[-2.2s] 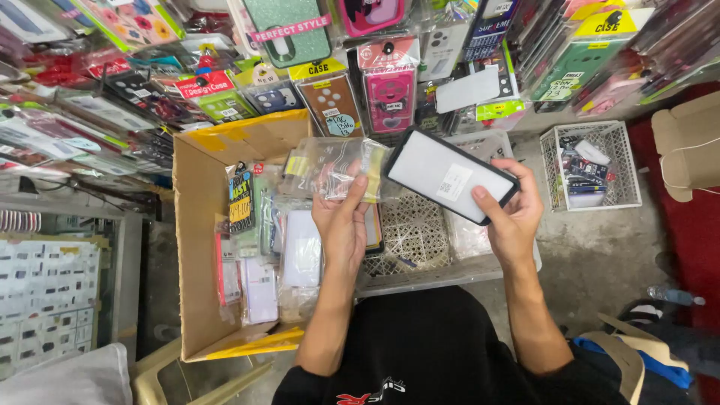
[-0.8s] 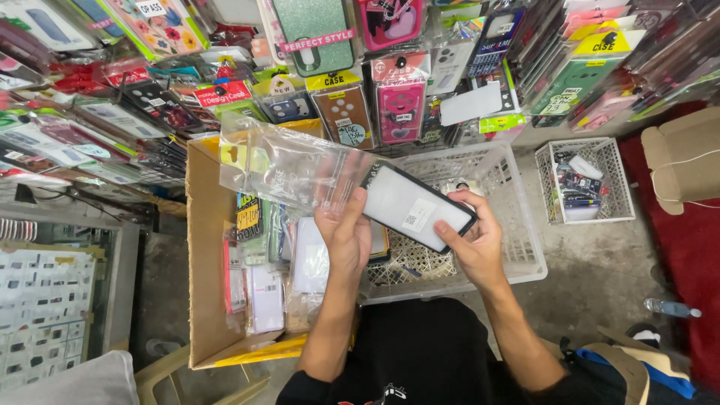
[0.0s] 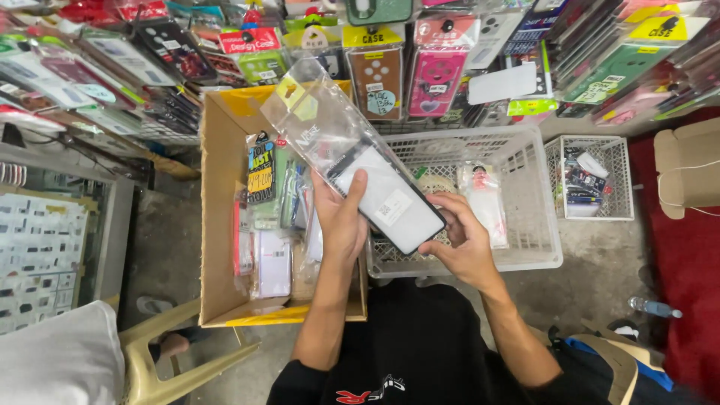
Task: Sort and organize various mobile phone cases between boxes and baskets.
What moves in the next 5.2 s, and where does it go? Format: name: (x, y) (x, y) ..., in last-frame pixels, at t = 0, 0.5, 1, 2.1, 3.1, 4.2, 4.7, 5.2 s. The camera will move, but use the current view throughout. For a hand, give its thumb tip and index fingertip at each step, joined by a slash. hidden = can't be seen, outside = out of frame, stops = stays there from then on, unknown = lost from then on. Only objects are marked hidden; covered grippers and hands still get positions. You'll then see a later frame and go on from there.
black phone case with barcode label: (386, 197) (356, 183) (332, 220) (323, 217) stops
clear sleeve with yellow header: (332, 141) (347, 176) (328, 216) (321, 210) stops
yellow phone case: (391, 208) (391, 208) (391, 208) (435, 172) (538, 180) (529, 172) (496, 156) (475, 173)
clear sleeve with pink header: (481, 202) (481, 202) (481, 202) (481, 202) (482, 197) (497, 199) (410, 123) (358, 122)
left hand: (365, 175)/(326, 142) (370, 222)/(339, 183) (331, 240)/(305, 222) (434, 189)/(416, 163) (487, 224)/(475, 205) (496, 201)/(496, 191) (462, 165)/(437, 139) (411, 148)/(375, 124)
right hand: (416, 251)/(431, 198) (362, 248)/(375, 203) (373, 222)/(374, 200) (446, 202)/(450, 176) (552, 193)/(562, 180) (542, 188)/(555, 172) (519, 178)/(544, 144) (494, 192)/(512, 160)

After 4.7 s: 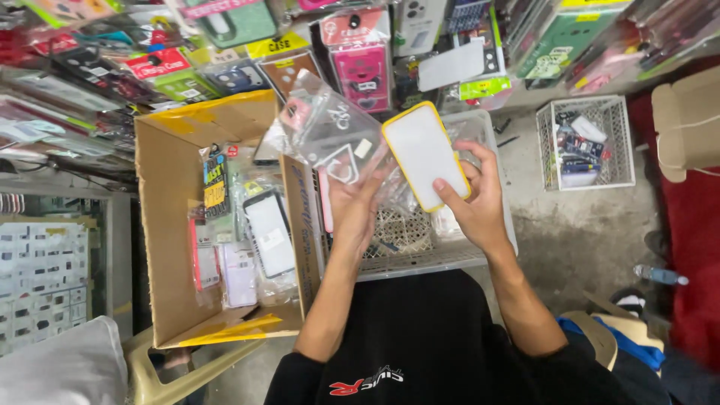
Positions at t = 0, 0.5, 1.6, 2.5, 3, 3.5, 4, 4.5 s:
yellow phone case: (425, 156) (400, 178) (348, 190) (241, 191) (274, 231) stops
clear sleeve with pink header: (328, 133) (267, 140) (277, 151) (234, 185) (272, 226) stops
pink phone case: (326, 200) (326, 200) (326, 200) (326, 200) (331, 195) (326, 186) (467, 166) (516, 156)
left hand: (380, 174)/(356, 147) (315, 165)/(282, 142) (307, 177)/(286, 148) (254, 224)/(223, 197) (264, 241)/(227, 221) (332, 205)/(322, 176) (435, 185)/(432, 171) (463, 204)/(451, 193)
right hand: (436, 183)/(459, 144) (409, 202)/(425, 165) (373, 234)/(376, 182) (341, 232)/(341, 188) (349, 213)/(353, 189) (353, 208)/(362, 179) (473, 178)/(477, 174) (513, 170)/(517, 163)

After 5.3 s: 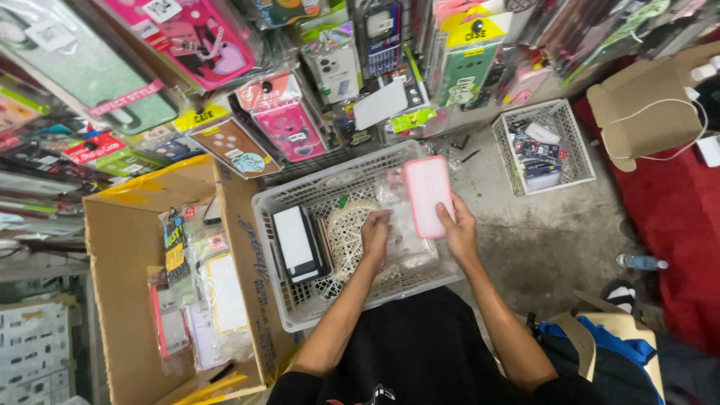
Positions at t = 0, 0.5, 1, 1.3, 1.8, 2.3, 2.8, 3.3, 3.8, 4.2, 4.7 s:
pink phone case: (429, 197) (356, 235) (306, 261) (288, 263) (225, 275) (179, 278) (211, 289) (218, 290) stops
clear sleeve with pink header: (403, 219) (239, 209) (198, 240) (190, 230) (206, 264) (173, 275) (210, 286) (218, 287) stops
black phone case with white insert: (296, 241) (296, 241) (296, 241) (296, 241) (296, 241) (296, 241) (280, 245) (293, 237) (426, 180) stops
left hand: (388, 216)/(390, 213) (269, 227)/(244, 207) (221, 247)/(206, 228) (221, 258)/(207, 233) (218, 283)/(199, 261) (190, 315)/(170, 289) (202, 327)/(168, 294) (278, 261)/(260, 234) (390, 222)/(385, 207) (410, 238)/(398, 220) (402, 229)/(398, 223)
right hand: (439, 204)/(441, 190) (367, 242)/(370, 212) (314, 271)/(317, 239) (293, 273)/(300, 244) (240, 326)/(242, 259) (260, 276)/(259, 234) (296, 267)/(293, 237) (320, 260)/(322, 233) (429, 199)/(446, 179) stops

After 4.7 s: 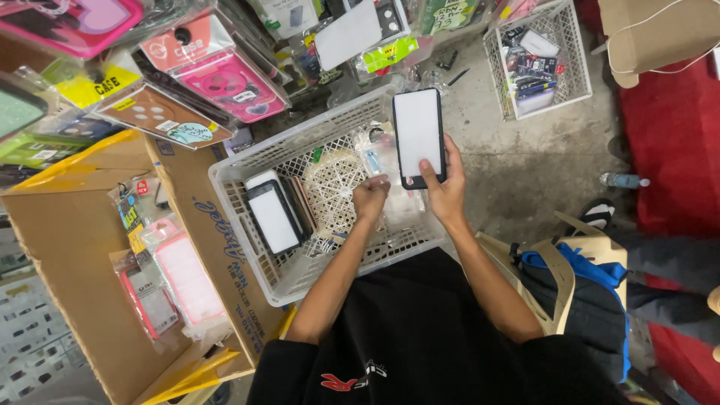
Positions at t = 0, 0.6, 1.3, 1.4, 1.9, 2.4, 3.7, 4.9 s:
black phone case with white insert: (420, 138) (276, 227) (218, 292) (215, 300) (194, 313) (196, 292) (183, 293) (191, 279)
clear sleeve with pink header: (396, 186) (269, 200) (115, 254) (115, 258) (117, 241) (142, 240) (191, 277) (189, 275)
green armored phone case with ring: (273, 217) (273, 217) (273, 217) (273, 217) hidden hidden (275, 225) (292, 203)
left hand: (390, 184)/(384, 176) (303, 219)/(278, 190) (175, 250)/(179, 227) (174, 249)/(179, 226) (217, 275)/(193, 236) (178, 266)/(154, 236) (204, 302)/(160, 285) (276, 224)/(251, 203)
right hand: (422, 159)/(441, 133) (337, 210)/(342, 172) (291, 260)/(301, 223) (288, 267)/(295, 229) (270, 276)/(271, 239) (282, 296)/(282, 234) (284, 236)/(288, 206) (313, 219)/(310, 192)

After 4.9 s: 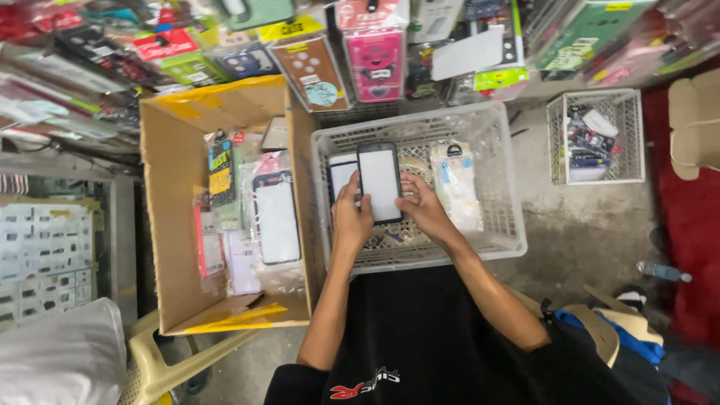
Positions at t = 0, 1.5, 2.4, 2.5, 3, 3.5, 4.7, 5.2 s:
green armored phone case with ring: (379, 182) (524, 159) (437, 183) (438, 178) (381, 208) (374, 208) (353, 201) (357, 211)
clear sleeve with blue labels: (459, 187) (472, 185) (291, 146) (286, 154) (247, 157) (233, 156) (247, 166) (260, 158)
left hand: (368, 193)/(352, 169) (458, 199)/(454, 190) (356, 174)/(322, 146) (343, 174)/(314, 147) (320, 177)/(288, 146) (323, 182)/(288, 143) (294, 169)/(281, 140) (328, 178)/(323, 151)
right hand: (396, 201)/(399, 177) (533, 172)/(552, 153) (464, 185)/(470, 162) (463, 182)/(469, 160) (404, 206)/(406, 184) (394, 213)/(397, 188) (381, 254)/(381, 206) (387, 266)/(386, 211)

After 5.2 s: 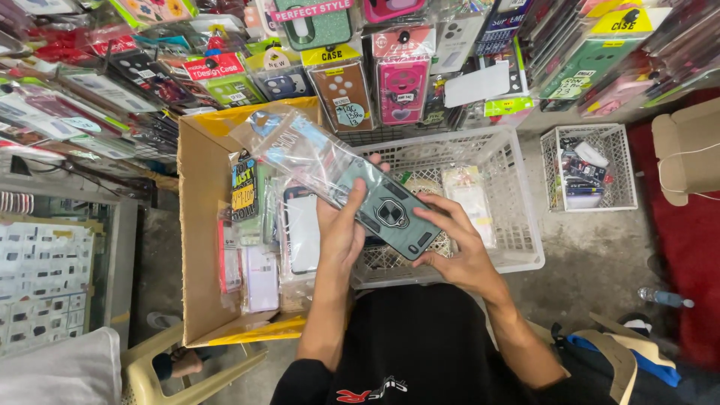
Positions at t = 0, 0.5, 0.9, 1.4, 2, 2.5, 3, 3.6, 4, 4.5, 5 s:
black phone case with white insert: (302, 230) (302, 230) (302, 230) (302, 230) hidden hidden (264, 227) hidden hidden hidden hidden
clear sleeve with pink header: (300, 227) (300, 227) (300, 227) (300, 227) hidden hidden (263, 225) hidden hidden hidden hidden
green armored phone case with ring: (389, 209) (385, 206) (377, 209) (384, 197) (318, 196) (322, 218) (260, 207) (250, 265) stops
clear sleeve with blue labels: (309, 155) (315, 154) (312, 158) (358, 170) (308, 183) (318, 205) (262, 199) (242, 253) stops
navy blue phone case: (369, 219) (369, 219) (369, 219) (369, 219) (369, 219) (369, 219) (369, 219) (354, 206) (378, 187) (538, 174) (537, 179)
left hand: (361, 180)/(354, 157) (360, 183)/(356, 154) (366, 193)/(352, 155) (401, 210)/(405, 181) (315, 217)/(303, 199) (313, 239)/(260, 204) (258, 237)/(204, 203) (322, 223)/(318, 201) (360, 209)/(349, 184) (456, 211)/(453, 203) (465, 231)/(452, 220)
right hand: (412, 265)/(414, 211) (403, 265)/(410, 206) (395, 266)/(410, 214) (394, 264)/(414, 217) (353, 243)/(351, 202) (340, 228)/(339, 201) (364, 218)/(368, 195) (363, 230)/(373, 204) (388, 214)/(392, 194) (526, 187)/(537, 180) (527, 193)/(532, 188)

